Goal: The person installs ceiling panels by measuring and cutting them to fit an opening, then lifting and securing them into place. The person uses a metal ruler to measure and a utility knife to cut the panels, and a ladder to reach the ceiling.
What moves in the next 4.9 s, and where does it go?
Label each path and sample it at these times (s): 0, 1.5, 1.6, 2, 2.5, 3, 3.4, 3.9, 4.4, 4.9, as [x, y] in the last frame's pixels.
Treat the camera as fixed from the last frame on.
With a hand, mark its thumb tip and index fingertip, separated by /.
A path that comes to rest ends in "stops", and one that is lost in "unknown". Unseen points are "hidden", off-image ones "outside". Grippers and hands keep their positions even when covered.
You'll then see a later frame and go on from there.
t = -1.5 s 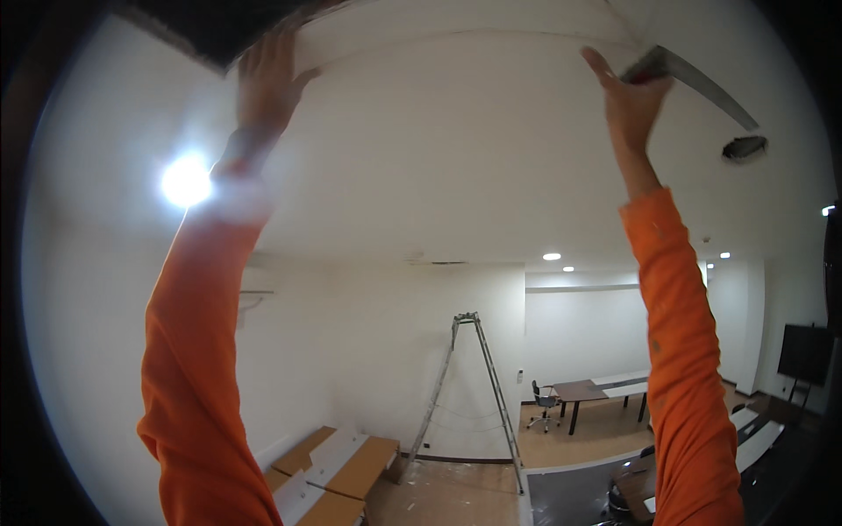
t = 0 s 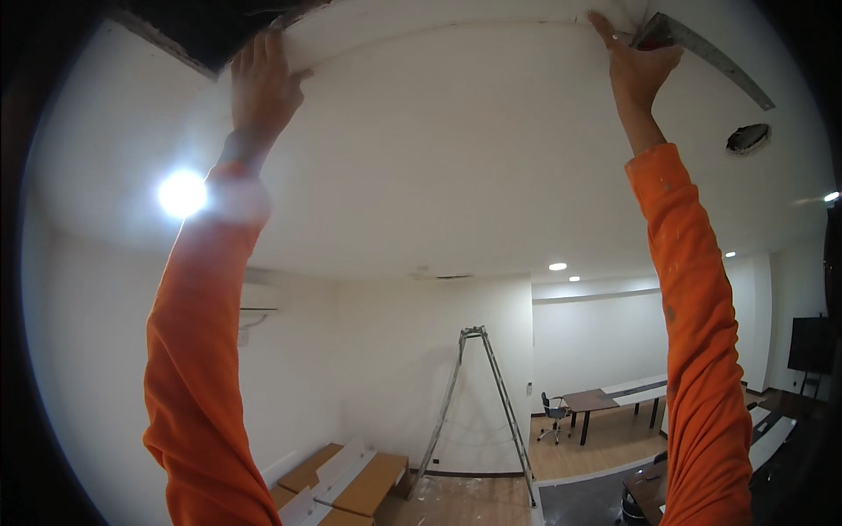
metal try square with red handle: [691, 42] [692, 47] [694, 45] [688, 38] [691, 40] [716, 61] [689, 42] [696, 52] [710, 70] [746, 96]
left hand: [300, 64]/[281, 22] [311, 68]/[289, 24] [309, 67]/[288, 23] [312, 65]/[287, 24] [311, 62]/[291, 20] [306, 66]/[286, 22] [304, 69]/[286, 19] [298, 71]/[285, 21] [302, 56]/[289, 15] [310, 54]/[296, 13]
right hand: [584, 19]/[646, 40] [587, 26]/[647, 43] [587, 25]/[647, 42] [596, 17]/[648, 30] [595, 15]/[659, 24] [585, 13]/[658, 25] [582, 12]/[654, 25] [586, 18]/[656, 35] [594, 14]/[657, 30] [588, 11]/[656, 22]

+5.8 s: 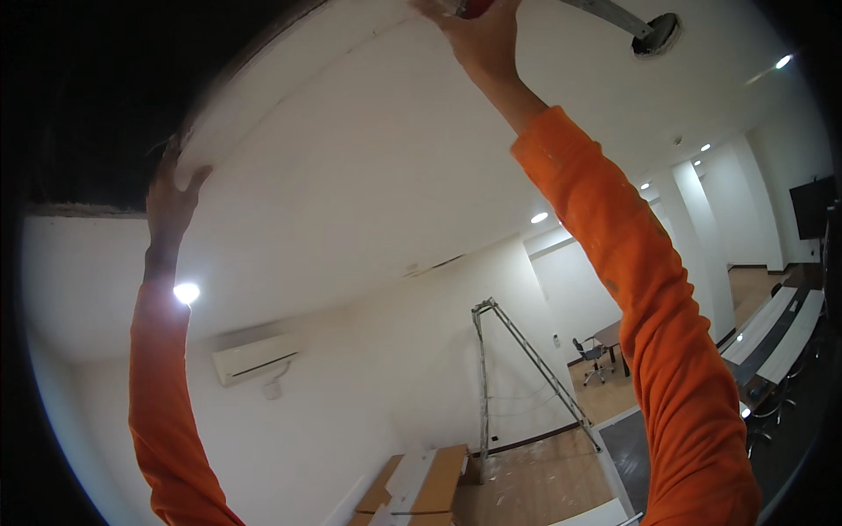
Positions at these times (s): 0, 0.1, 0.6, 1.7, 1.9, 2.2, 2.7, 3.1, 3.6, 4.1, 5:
metal try square with red handle: [588, 5] outside outside outside outside outside outside outside outside outside [199, 26]
right hand: [423, 1]/outside [461, 3]/outside [459, 2]/outside outside outside outside outside outside outside outside outside

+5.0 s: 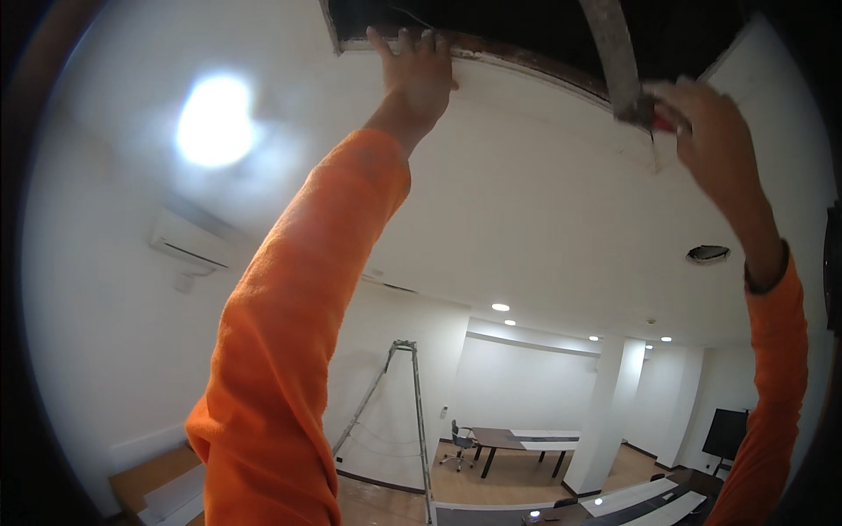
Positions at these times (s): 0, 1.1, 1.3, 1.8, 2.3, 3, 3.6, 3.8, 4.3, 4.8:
metal try square with red handle: [621, 68] [512, 490] [478, 493] outside outside outside outside outside outside outside
left hand: [444, 78]/[436, 34] [462, 90]/[467, 32] [459, 88]/[479, 35] [443, 67]/[452, 30] [443, 65]/[450, 33] [426, 350]/[443, 273] unknown
right hand: [675, 115]/[654, 87] [534, 509]/[515, 501] [484, 525]/[480, 518] outside outside outside outside outside stops

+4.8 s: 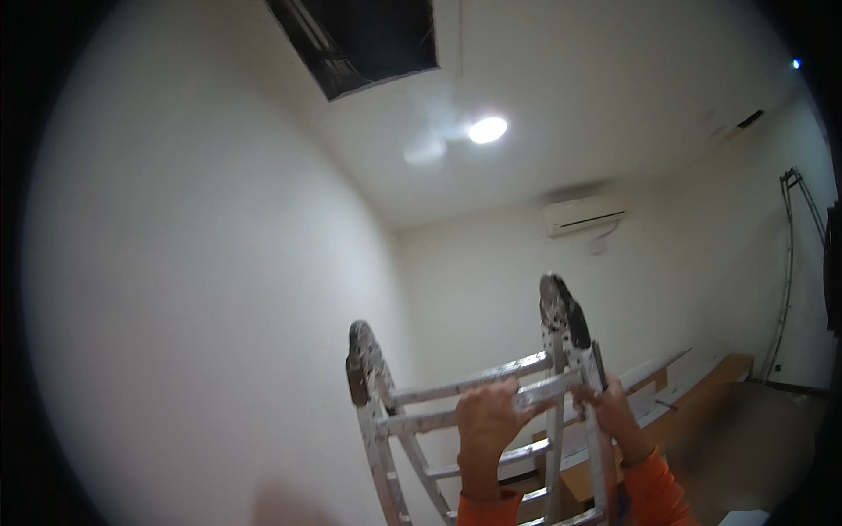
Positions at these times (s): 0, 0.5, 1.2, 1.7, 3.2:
metal try square with red handle: [599, 363] [593, 352] [589, 344] [642, 409] outside
paint-stained aluminum folding ladder: [480, 460] [480, 460] [480, 460] [518, 457] [517, 446]
left hand: [557, 404]/[514, 393] [552, 395]/[502, 376] [566, 522]/[529, 524] [540, 519]/[539, 520] [547, 518]/[537, 515]
right hand: [573, 387]/[575, 381] [568, 374]/[571, 371] [591, 352]/[569, 368] [628, 427]/[633, 422] outside

